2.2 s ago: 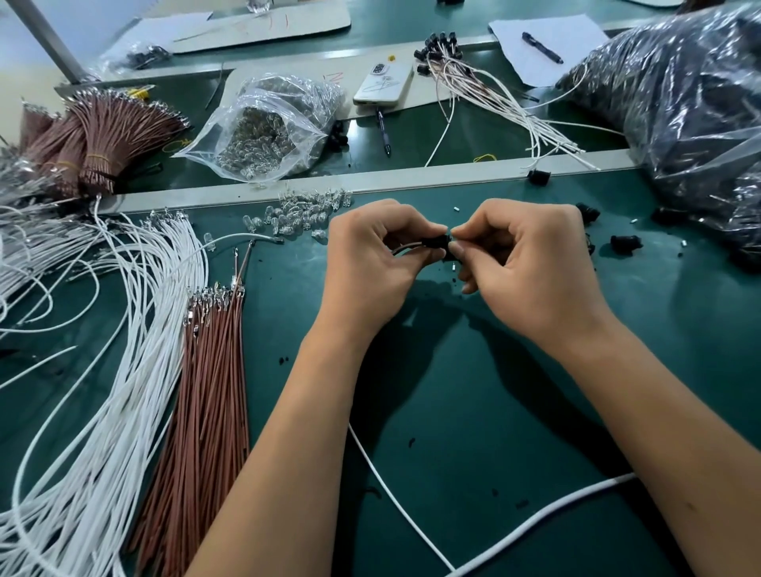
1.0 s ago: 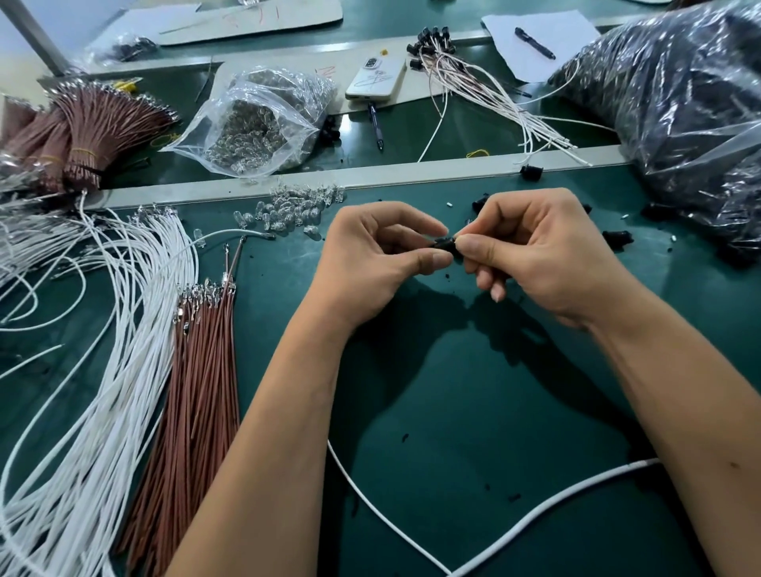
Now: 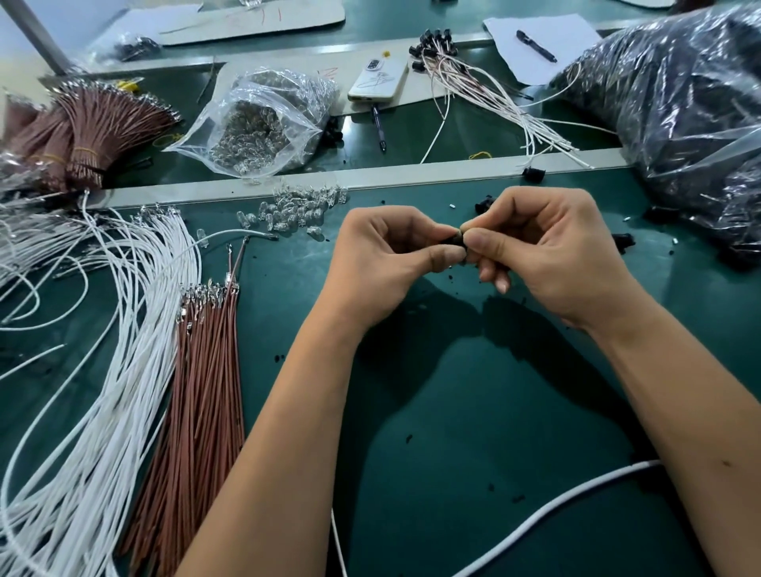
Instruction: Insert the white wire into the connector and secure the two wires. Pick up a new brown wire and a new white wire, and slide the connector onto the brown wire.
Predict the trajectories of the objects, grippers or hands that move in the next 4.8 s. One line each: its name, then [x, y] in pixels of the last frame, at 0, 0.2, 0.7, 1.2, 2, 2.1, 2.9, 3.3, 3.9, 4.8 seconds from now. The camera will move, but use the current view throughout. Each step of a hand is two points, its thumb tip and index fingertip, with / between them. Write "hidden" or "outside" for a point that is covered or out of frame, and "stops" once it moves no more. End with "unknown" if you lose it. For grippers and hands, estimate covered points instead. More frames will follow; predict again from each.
black plastic connector: [454, 239] [455, 235] [455, 234] [453, 238] [436, 8] [433, 7] hidden hidden hidden hidden
white wire: [335, 533] [332, 534] [334, 531] [333, 559] [477, 283] [490, 243] [503, 127] hidden hidden hidden
brown wire: hidden hidden hidden hidden [461, 188] [482, 115] hidden hidden hidden hidden
brown wire: hidden hidden hidden hidden hidden hidden hidden hidden [232, 385] [579, 161]
left hand: [455, 260]/[448, 247] [455, 256]/[447, 241] [458, 255]/[446, 240] [458, 259]/[446, 248] [449, 15]/[450, 44] [443, 16]/[454, 47] [440, 151]/[429, 158] [366, 238]/[365, 227] [140, 229]/[134, 233] [437, 251]/[432, 235]
right hand: [465, 240]/[472, 243] [467, 222]/[468, 237] [467, 217]/[473, 236] [462, 223]/[469, 244] [448, 98]/[457, 109] [464, 48]/[469, 56] [464, 71]/[459, 78] [378, 206]/[390, 222] [228, 314]/[227, 325] [503, 185]/[518, 180]

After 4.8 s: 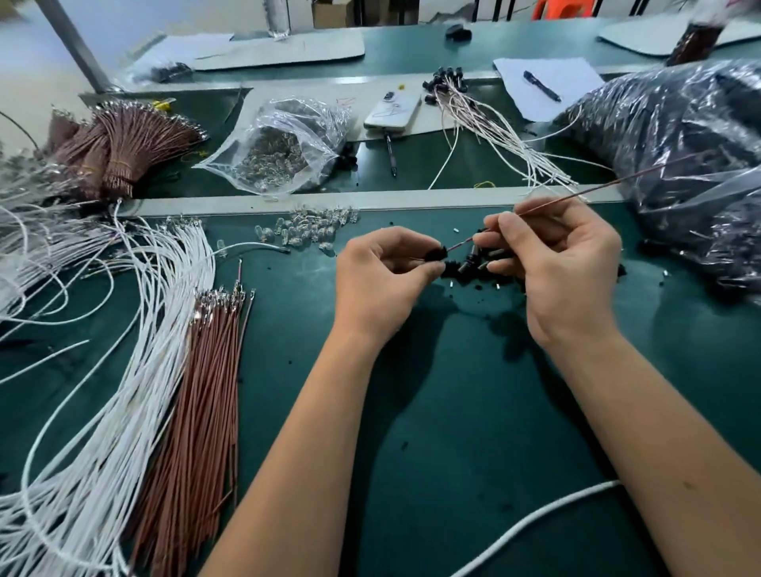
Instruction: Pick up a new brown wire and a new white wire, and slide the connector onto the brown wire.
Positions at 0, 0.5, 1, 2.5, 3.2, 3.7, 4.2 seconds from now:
black plastic connector: [435, 253] [440, 254] [440, 254] [453, 235] [457, 240] [455, 246] [457, 239]
brown wire: [571, 196] [570, 208] [566, 217] [585, 225] [585, 228] [589, 225] [595, 215]
left hand: [439, 271]/[435, 255] [443, 269]/[432, 252] [447, 270]/[433, 260] [455, 252]/[437, 237] [458, 253]/[444, 243] [456, 258]/[444, 244] [452, 242]/[451, 239]
right hand: [502, 214]/[515, 210] [497, 220]/[511, 220] [489, 226]/[508, 227] [472, 234]/[498, 235] [474, 234]/[497, 235] [472, 239]/[496, 242] [481, 229]/[507, 233]

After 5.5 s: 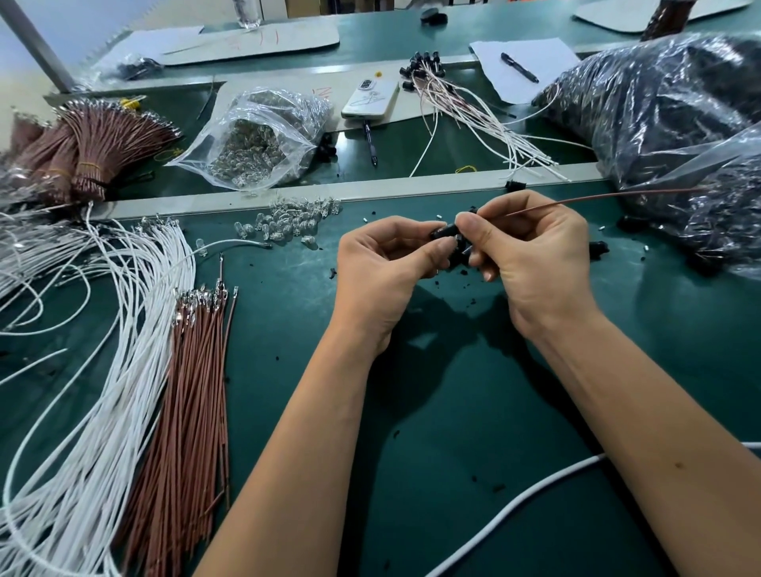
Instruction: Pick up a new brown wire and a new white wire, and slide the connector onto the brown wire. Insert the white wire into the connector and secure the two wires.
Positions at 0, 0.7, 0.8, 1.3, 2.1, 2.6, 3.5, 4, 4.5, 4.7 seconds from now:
black plastic connector: [446, 232] [452, 241] [451, 240] [448, 238] [459, 235] [527, 194] [182, 223] [190, 231] [392, 177] [408, 200]
brown wire: [577, 199] [557, 201] [556, 202] [554, 198] [540, 193] [512, 201] [175, 207] [204, 271] [390, 169] [407, 193]
white wire: hidden hidden hidden hidden hidden hidden hidden [228, 144] [425, 228] [427, 247]
left hand: [450, 249]/[443, 236] [453, 256]/[448, 242] [452, 256]/[447, 242] [449, 256]/[444, 241] [445, 248]/[443, 254] [435, 258]/[431, 265] [203, 228]/[196, 233] [216, 240]/[200, 234] [410, 192]/[405, 188] [422, 211]/[416, 208]
right hand: [457, 217]/[483, 217] [465, 221]/[470, 233] [465, 218]/[466, 231] [460, 218]/[467, 230] [463, 220]/[468, 227] [534, 183]/[535, 192] [246, 236]/[241, 230] [289, 107]/[280, 108] [419, 198]/[420, 250] [429, 262]/[427, 286]

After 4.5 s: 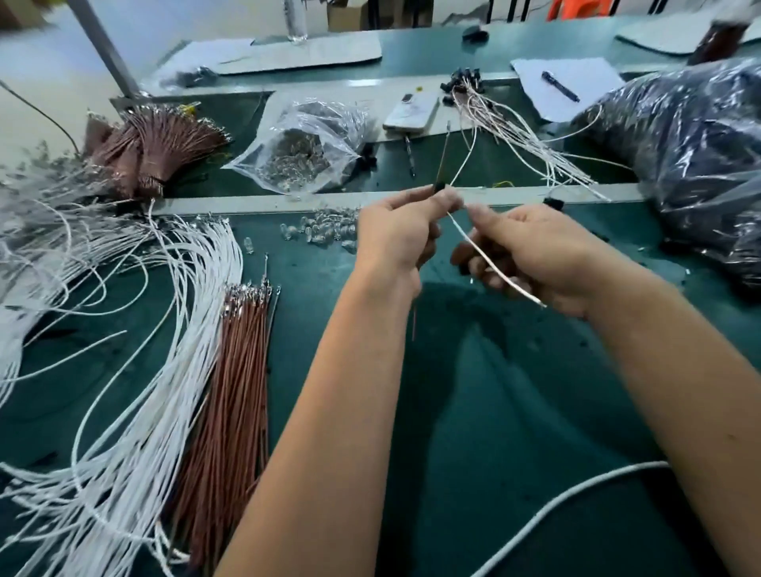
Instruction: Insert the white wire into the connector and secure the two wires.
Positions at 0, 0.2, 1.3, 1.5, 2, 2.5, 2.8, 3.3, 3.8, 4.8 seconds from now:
black plastic connector: [439, 188] [452, 211] [465, 258] [465, 258] [464, 257] [465, 259] [465, 258] [466, 256] [477, 256] [459, 234]
brown wire: [438, 181] [451, 204] [483, 234] [482, 237] [483, 235] [483, 237] [483, 238] [485, 240] [496, 237] [458, 273]
white wire: [467, 239] [470, 257] [600, 167] [602, 168] [595, 168] [591, 167] [589, 168] [591, 186] [594, 186] [453, 187]
left hand: [455, 204]/[450, 199] [465, 222]/[459, 219] [474, 277]/[458, 264] [475, 277]/[457, 267] [473, 276]/[458, 266] [475, 277]/[458, 267] [477, 277]/[459, 264] [478, 272]/[463, 260] [477, 275]/[463, 264] [462, 248]/[458, 240]
right hand: [464, 210]/[461, 259] [471, 272]/[467, 294] [527, 210]/[540, 203] [529, 207]/[541, 203] [525, 211]/[536, 202] [520, 217]/[528, 209] [517, 220]/[524, 213] [491, 243]/[505, 236] [486, 249]/[498, 245] [459, 261]/[468, 282]

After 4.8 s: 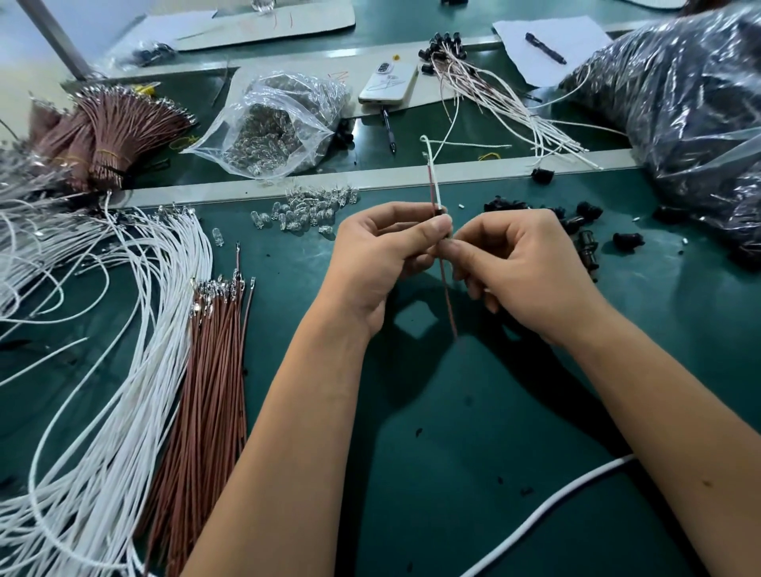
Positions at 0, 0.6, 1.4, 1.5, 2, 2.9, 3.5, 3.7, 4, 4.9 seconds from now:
black plastic connector: [440, 213] [427, 202] [431, 207] [432, 208] [445, 213] [451, 224] [440, 217] [442, 201] [447, 204] [455, 203]
brown wire: [441, 256] [438, 275] [430, 278] [433, 278] [434, 265] [443, 268] [439, 259] [440, 252] [444, 250] [448, 251]
white wire: [430, 161] [436, 263] [450, 369] [457, 381] [422, 392] [402, 386] [402, 388] [402, 386] [408, 385] [397, 378]
left hand: [444, 229]/[439, 219] [429, 215]/[428, 206] [433, 223]/[432, 213] [433, 223]/[434, 211] [448, 226]/[446, 212] [454, 218]/[451, 207] [435, 213]/[435, 201] [447, 226]/[441, 198] [450, 232]/[434, 199] [453, 231]/[441, 198]
right hand: [441, 243]/[452, 265] [429, 252]/[437, 282] [441, 275]/[452, 295] [441, 290]/[457, 309] [436, 270]/[454, 298] [443, 245]/[453, 265] [442, 263]/[460, 270] [443, 263]/[462, 268] [451, 241]/[449, 240] [453, 246]/[459, 246]

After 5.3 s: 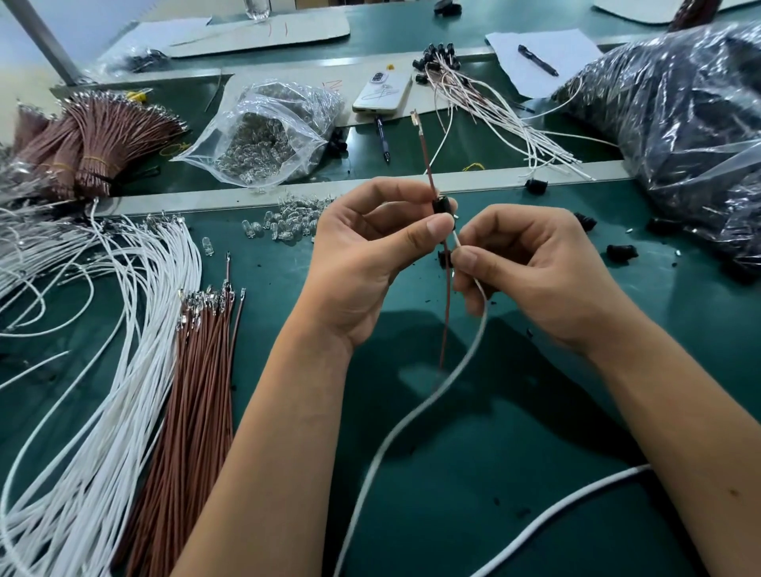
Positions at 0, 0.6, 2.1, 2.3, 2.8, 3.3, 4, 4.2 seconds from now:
black plastic connector: [441, 207] [451, 209] [451, 211] [452, 213] [457, 218] [459, 222] [435, 210] [433, 214]
brown wire: [447, 250] [452, 265] [452, 265] [451, 264] [453, 268] stops
white wire: [434, 396] [485, 399] [480, 403] [479, 402] [472, 402] [467, 403] [477, 407] [483, 406]
left hand: [442, 231]/[431, 202] [449, 237]/[449, 213] [447, 244]/[438, 215] [448, 244]/[440, 215] [451, 250]/[444, 219] [461, 257]/[454, 220] [451, 234]/[438, 221] [450, 234]/[438, 227]
right hand: [455, 254]/[458, 259] [459, 252]/[465, 255] [456, 252]/[453, 257] [456, 253]/[454, 257] [456, 253]/[459, 252] [450, 252]/[460, 250] [452, 258]/[461, 271] [450, 263]/[460, 277]

